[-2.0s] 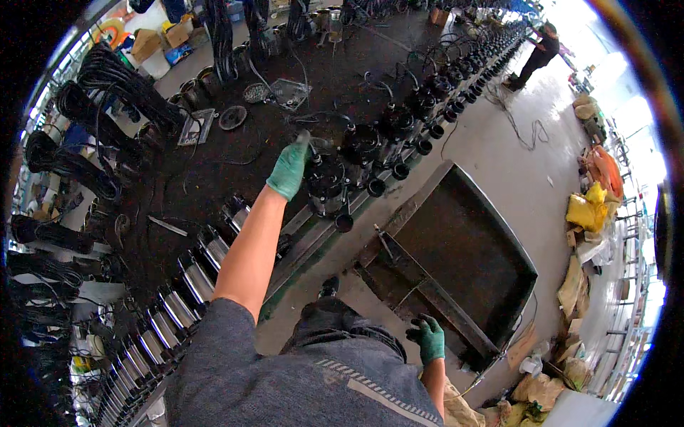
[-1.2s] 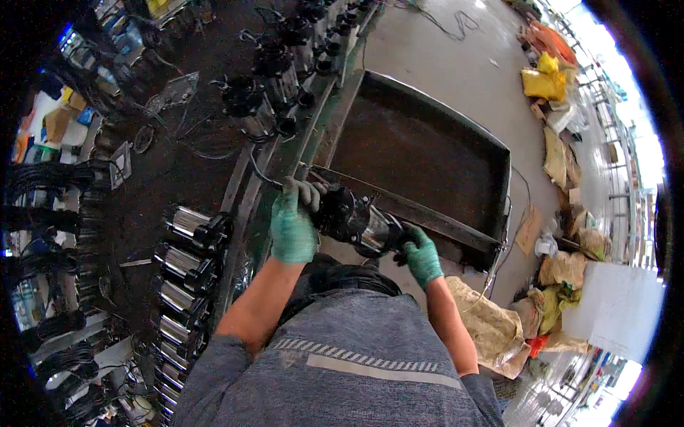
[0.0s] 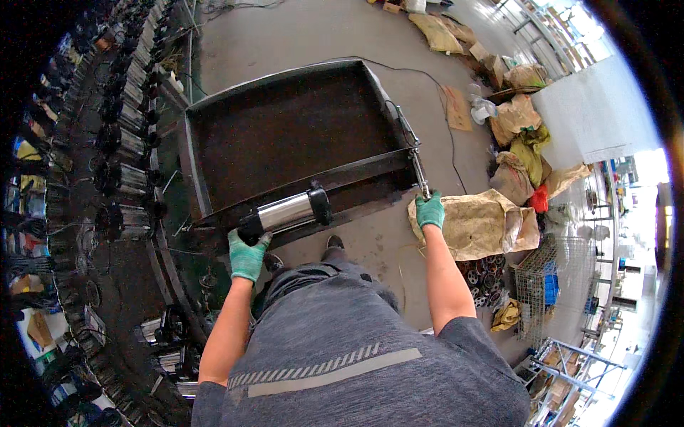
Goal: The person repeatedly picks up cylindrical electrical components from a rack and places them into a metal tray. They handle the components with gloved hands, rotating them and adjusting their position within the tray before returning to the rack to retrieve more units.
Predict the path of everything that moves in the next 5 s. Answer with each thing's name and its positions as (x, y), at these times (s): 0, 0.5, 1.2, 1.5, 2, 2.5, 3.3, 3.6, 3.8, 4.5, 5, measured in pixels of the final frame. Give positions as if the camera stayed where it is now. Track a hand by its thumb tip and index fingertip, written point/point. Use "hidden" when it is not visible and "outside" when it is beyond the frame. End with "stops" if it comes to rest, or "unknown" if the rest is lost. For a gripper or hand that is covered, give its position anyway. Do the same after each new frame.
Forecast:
right hand: (416, 194)/(428, 192) (413, 174)/(414, 176) (345, 202)/(342, 200) (346, 200)/(342, 198) (344, 194)/(345, 195) (351, 197)/(346, 204) (339, 191)/(345, 203) (345, 190)/(343, 193) (350, 194)/(347, 202) (352, 196)/(346, 193) (347, 201)/(345, 197)

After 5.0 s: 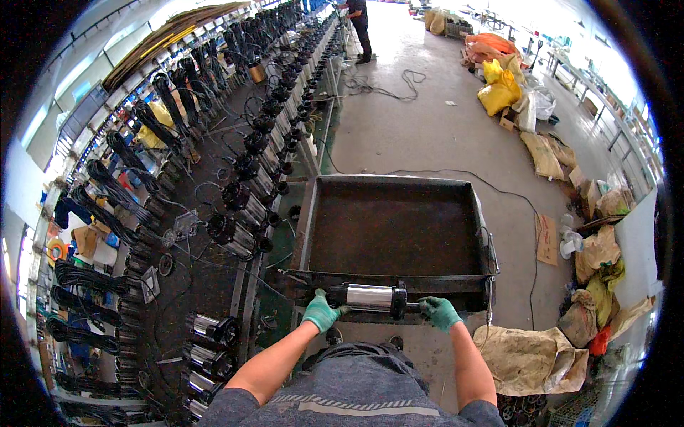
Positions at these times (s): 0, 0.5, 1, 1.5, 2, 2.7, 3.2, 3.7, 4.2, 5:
metal air tool with yellow hose: (491, 304) (491, 304) (491, 304) (491, 304) (491, 304) (496, 307) (493, 292) (447, 330) (440, 331) (438, 335)
right hand: (419, 305)/(419, 301) (420, 301)/(421, 301) (423, 294)/(418, 302) (420, 309)/(425, 297) (426, 310)/(424, 297) (498, 305)/(505, 309) (493, 270)/(491, 273) (445, 295)/(441, 297) (439, 296)/(436, 300) (439, 298)/(436, 300)

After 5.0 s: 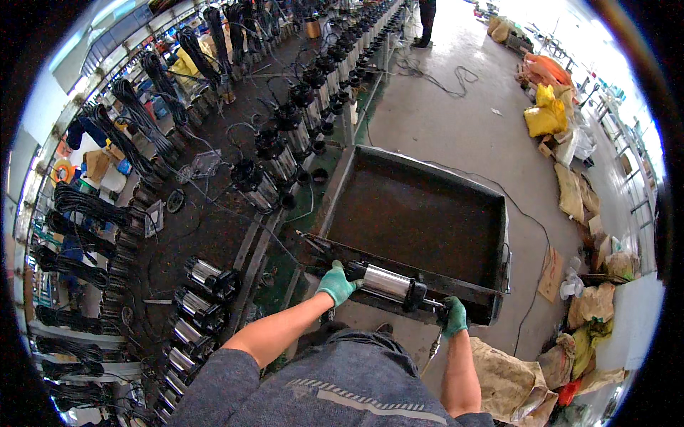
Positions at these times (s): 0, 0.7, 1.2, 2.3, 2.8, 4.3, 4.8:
metal air tool with yellow hose: (438, 336) (497, 307) (494, 317) stops
T-shaped threaded metal rod: (312, 242) (312, 242) (312, 242) (313, 253) (327, 264) stops
left hand: (363, 282)/(340, 266) (354, 280)/(337, 264) (363, 285)/(341, 263) (303, 249)/(301, 248) (319, 259)/(320, 258) (321, 258)/(328, 260) (323, 266)/(319, 260)
right hand: (448, 300)/(445, 301) (496, 310)/(497, 309) (474, 280)/(477, 280) (415, 269)/(421, 271) stops

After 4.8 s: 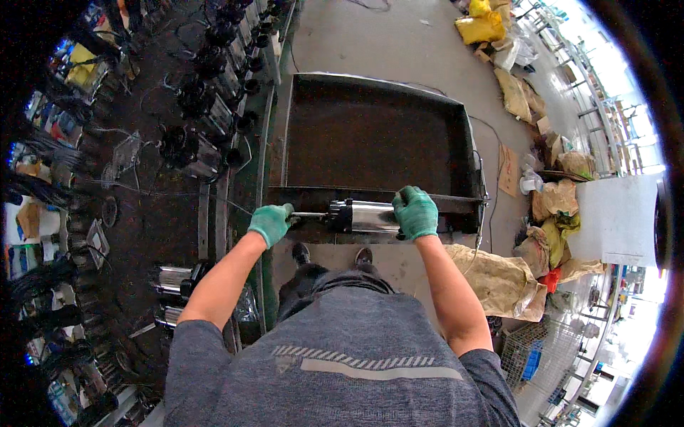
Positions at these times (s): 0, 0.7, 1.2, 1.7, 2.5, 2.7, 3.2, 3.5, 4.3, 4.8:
T-shaped threaded metal rod: (303, 215) (303, 214) (298, 214) (295, 214) (294, 212) (294, 212) (295, 212) (286, 211) (333, 211) (300, 212)
steel wrench: hidden hidden hidden hidden hidden hidden hidden hidden (428, 193) (300, 240)
left hand: (295, 218)/(288, 212) (295, 212)/(285, 205) (296, 223)/(293, 218) (294, 219)/(285, 220) (286, 213)/(285, 204) (289, 218)/(284, 206) (292, 204)/(289, 210) (269, 200)/(272, 198) (345, 214)/(340, 196) (274, 194)/(279, 202)
right hand: (398, 194)/(402, 196) (395, 195)/(400, 198) (394, 196)/(399, 197) (393, 196)/(398, 198) (392, 195)/(397, 198) (392, 195)/(397, 198) (388, 195)/(394, 196) (414, 193)/(414, 190) (418, 221)/(415, 217) (376, 229)/(375, 219)

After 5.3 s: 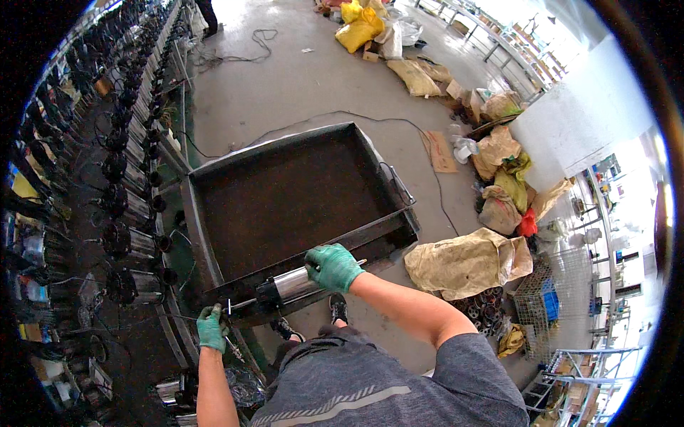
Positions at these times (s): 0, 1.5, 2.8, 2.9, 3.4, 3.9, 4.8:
black and steel cylindrical pump: (291, 285) (302, 280) (302, 280) (297, 284) (315, 233) (293, 223) (277, 231)
T-shaped threaded metal rod: (238, 305) (238, 305) (238, 305) (238, 305) (245, 252) (247, 241) (241, 249)
steel wrench: (230, 342) (300, 286) hidden hidden hidden hidden hidden
left hand: (216, 305)/(216, 310) (260, 257)/(266, 256) (208, 326)/(201, 314) (211, 326)/(204, 314) (207, 320)/(198, 311) (229, 267)/(227, 261) (222, 265)/(219, 268)
right hand: (308, 268)/(311, 261) (328, 299)/(319, 275) (337, 268)/(333, 255) (325, 276)/(320, 265) (350, 213)/(350, 204) (313, 209)/(310, 198) (339, 208)/(340, 203)

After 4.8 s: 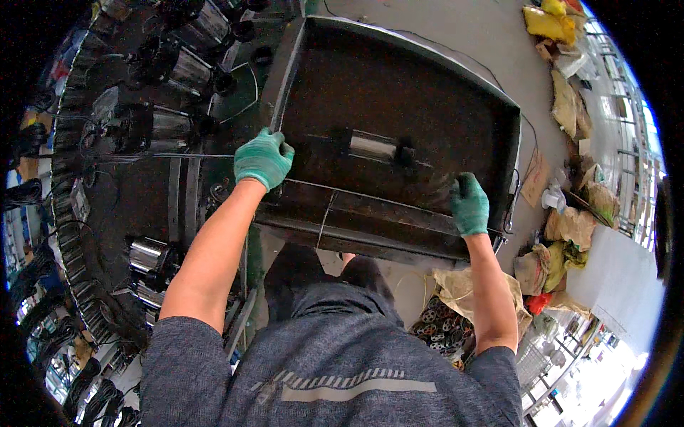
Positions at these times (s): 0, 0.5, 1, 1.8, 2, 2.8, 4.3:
left hand: (285, 145)/(279, 145) (278, 142)/(271, 140) stops
right hand: (456, 182)/(460, 177) (478, 189)/(479, 192) (472, 190)/(474, 193) stops

